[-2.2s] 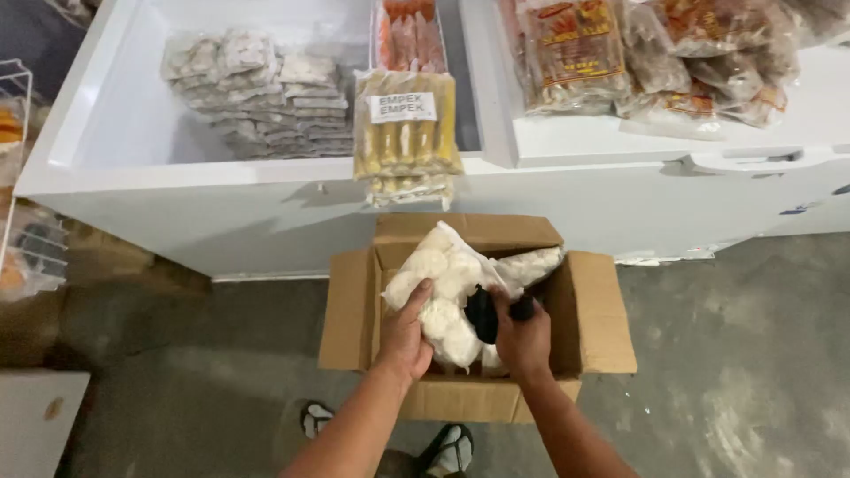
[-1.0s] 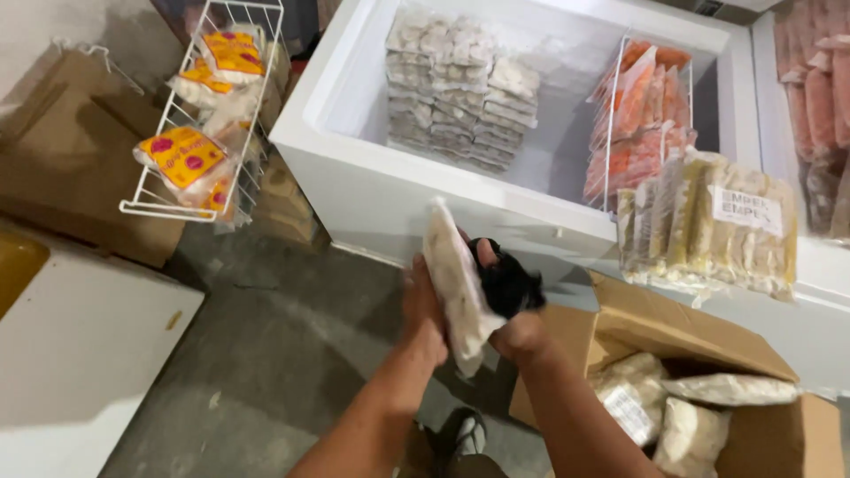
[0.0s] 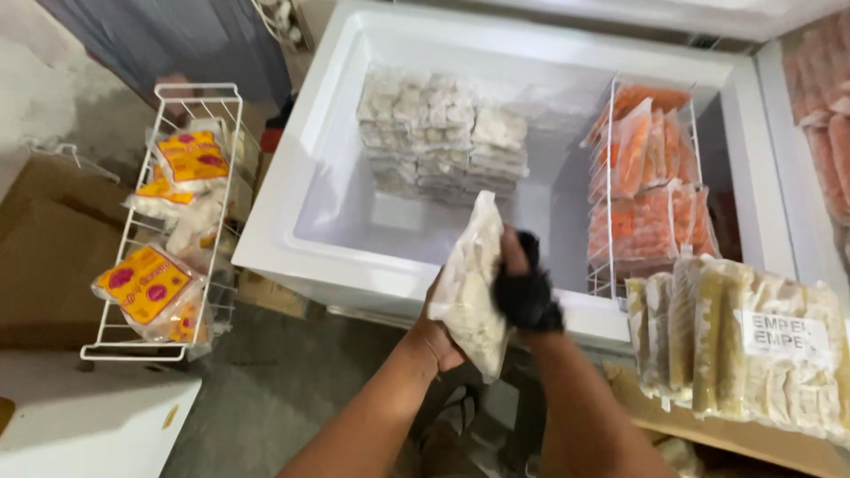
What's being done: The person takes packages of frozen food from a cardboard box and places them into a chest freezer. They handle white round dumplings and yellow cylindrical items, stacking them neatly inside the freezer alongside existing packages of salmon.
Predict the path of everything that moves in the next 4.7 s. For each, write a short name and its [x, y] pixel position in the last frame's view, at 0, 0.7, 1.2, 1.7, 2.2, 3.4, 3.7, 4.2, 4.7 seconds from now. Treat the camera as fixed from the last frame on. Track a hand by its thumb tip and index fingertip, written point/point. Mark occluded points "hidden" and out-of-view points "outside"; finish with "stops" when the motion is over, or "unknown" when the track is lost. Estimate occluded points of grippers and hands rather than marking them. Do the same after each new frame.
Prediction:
bag of white round dumplings: [473, 285] [437, 180] [438, 177] [479, 157] [544, 128] [527, 129] [510, 151] stops
black cloth: [527, 289] [438, 228] [489, 197] [552, 169] [519, 127] [565, 178] [547, 198] [541, 181] [534, 177]
left hand: [450, 257]/[489, 251] [435, 186]/[467, 193] [426, 160]/[450, 175] [443, 130]/[478, 153] [498, 120]/[519, 138] [512, 126]/[507, 149] [495, 152]/[477, 163] [497, 162]/[477, 149] [488, 164]/[481, 159]
right hand: [508, 241]/[494, 242] [451, 189]/[468, 183] [469, 167]/[471, 178] [567, 140]/[559, 152] [522, 143]/[527, 115] [553, 139]/[544, 165] [540, 179]/[537, 185] [536, 173]/[537, 172] [533, 167]/[533, 165]

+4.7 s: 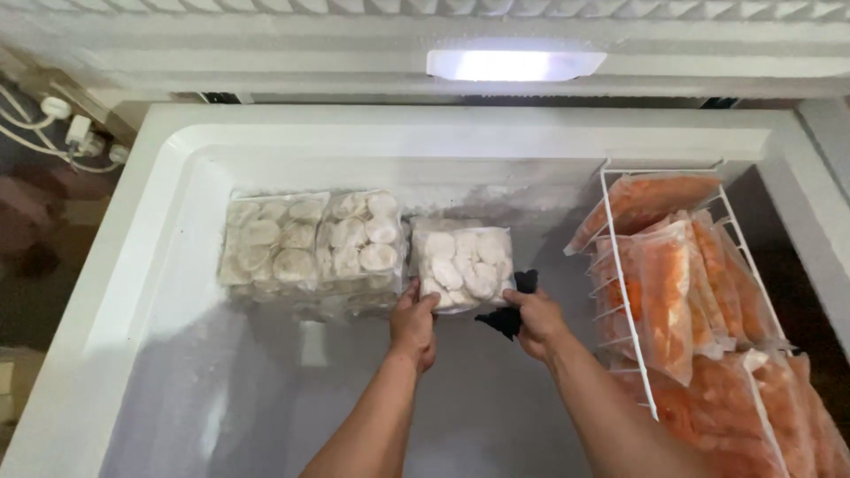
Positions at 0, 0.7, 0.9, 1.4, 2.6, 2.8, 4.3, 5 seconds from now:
bag of white round dumplings: [465, 267] [445, 246] [447, 245] [450, 225] stops
black cloth: [511, 305] [487, 278] [519, 281] [476, 422] outside outside outside outside
left hand: [435, 296]/[424, 278] [426, 276]/[422, 270] [432, 279]/[425, 276] [466, 393]/[497, 413] outside outside outside outside
right hand: [507, 290]/[507, 282] [477, 264]/[475, 262] [516, 270]/[516, 268] [473, 408]/[475, 409] outside outside outside outside

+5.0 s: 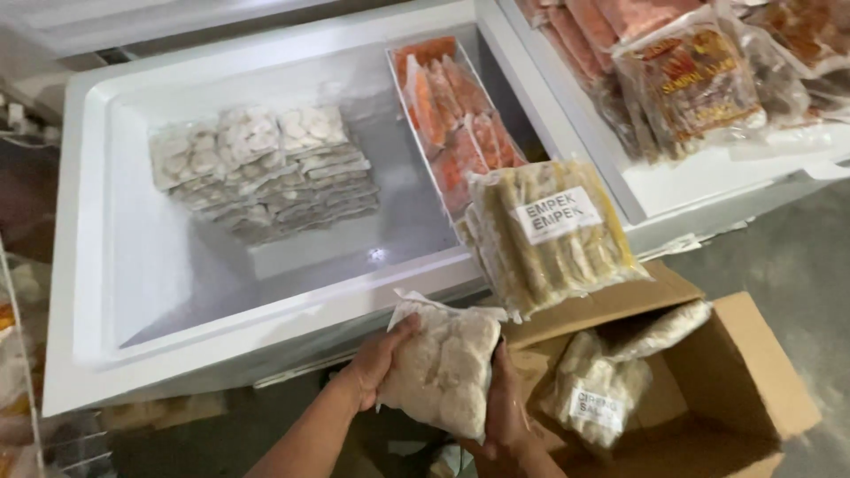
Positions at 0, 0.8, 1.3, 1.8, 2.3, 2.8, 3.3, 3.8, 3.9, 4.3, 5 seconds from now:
bag of white lumpy dumplings: [441, 365] [237, 192] [227, 221] [249, 215] [271, 190] [304, 185] [307, 131] [308, 124] [307, 124] [291, 115] [297, 116]
black cloth: [475, 319] [292, 229] [219, 157] [280, 172] [305, 158] [334, 169] [341, 123] [340, 115] [338, 112] [313, 101] [331, 209]
left hand: [411, 318]/[434, 337] [174, 183]/[219, 179] [192, 183]/[229, 192] [190, 177]/[230, 210] [229, 171]/[254, 188] [281, 191]/[275, 191] [280, 138]/[269, 132] [285, 132]/[275, 131] [284, 132]/[273, 131] [282, 119]/[260, 126] [315, 185]/[331, 198]
right hand: [499, 350]/[488, 326] [281, 165]/[279, 183] [212, 177]/[218, 154] [272, 179]/[291, 175] [292, 162]/[295, 182] [320, 169]/[326, 175] [333, 134]/[338, 125] [332, 121]/[339, 111] [329, 120]/[335, 109] [314, 109]/[316, 94] [334, 182]/[339, 194]

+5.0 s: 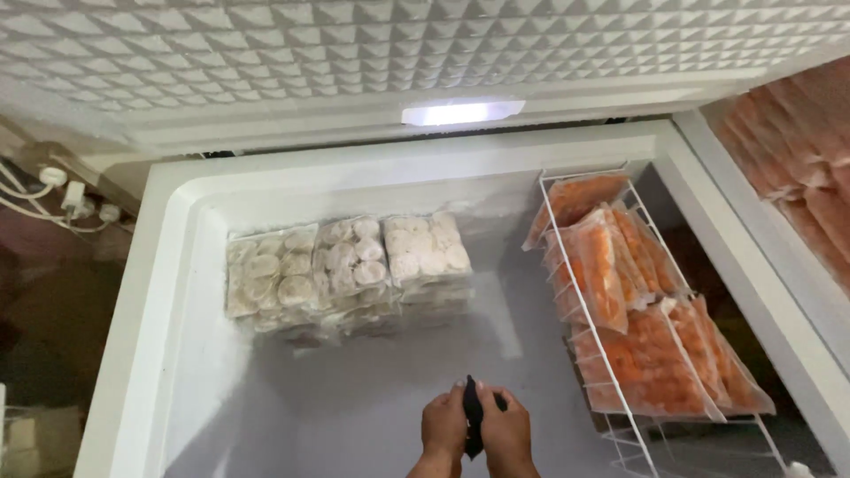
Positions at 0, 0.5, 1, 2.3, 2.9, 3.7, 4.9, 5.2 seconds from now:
bag of white round dumplings: hidden hidden outside outside outside [393, 451] [422, 395] [472, 395]
black cloth: [473, 414] outside outside outside outside hidden [424, 393] [522, 347]
left hand: [455, 374]/[470, 392] outside unknown
right hand: [484, 377]/[478, 384] outside outside outside outside [455, 424]/[404, 416] [418, 471]/[410, 410] [507, 342]/[501, 322]

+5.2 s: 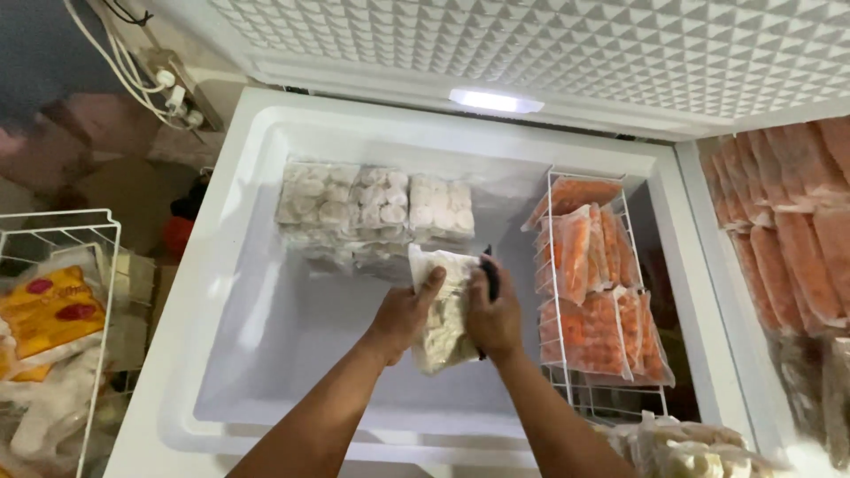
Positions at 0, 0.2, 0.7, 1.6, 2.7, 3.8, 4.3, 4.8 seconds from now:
bag of white round dumplings: [445, 308] [461, 311] [470, 276] [445, 304] [447, 283] [445, 200] stops
black cloth: [489, 281] [515, 356] [514, 310] [477, 263] [495, 287] [472, 218] [446, 332] [489, 363]
left hand: [436, 270]/[447, 294] [432, 261]/[435, 296] [440, 265]/[456, 270] [454, 288]/[456, 289] [432, 299]/[426, 281] [433, 235]/[423, 203] [439, 318]/[436, 283] [471, 356]/[480, 336]
right hand: [478, 274]/[478, 263] [514, 270]/[475, 271] [520, 257]/[491, 267] [471, 279]/[475, 261] [481, 278]/[483, 280] [467, 227]/[471, 204] [453, 310]/[446, 321] [480, 349]/[483, 349]

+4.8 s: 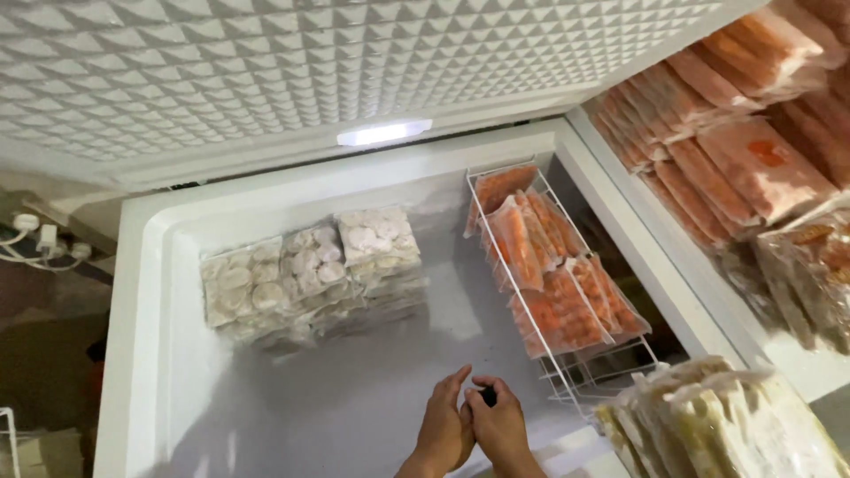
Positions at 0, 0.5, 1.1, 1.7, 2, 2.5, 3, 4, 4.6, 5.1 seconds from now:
black cloth: [486, 396] [729, 449] [791, 475] [647, 419] [481, 390] [463, 337] [352, 402] [387, 388] [487, 319] [438, 304]
yellow empek-empek pack: [750, 432] [750, 432] outside [590, 400] [468, 403] [420, 402] [331, 405] [342, 390] [421, 349] [438, 353]
left hand: [465, 397]/[467, 370] [658, 444]/[638, 435] outside [642, 411]/[641, 398] [462, 400]/[479, 383] [369, 395]/[401, 394] [339, 351]/[392, 345] [321, 323]/[378, 321] [375, 315]/[410, 315] [438, 348]/[440, 336]
right hand: [472, 385]/[475, 383] [707, 433]/[712, 410] [813, 448]/[829, 465] [655, 411]/[674, 363] [479, 396]/[480, 340] [447, 353]/[442, 337] [350, 402]/[357, 348] [384, 378]/[386, 365] [461, 317]/[462, 326] [442, 301]/[443, 270]

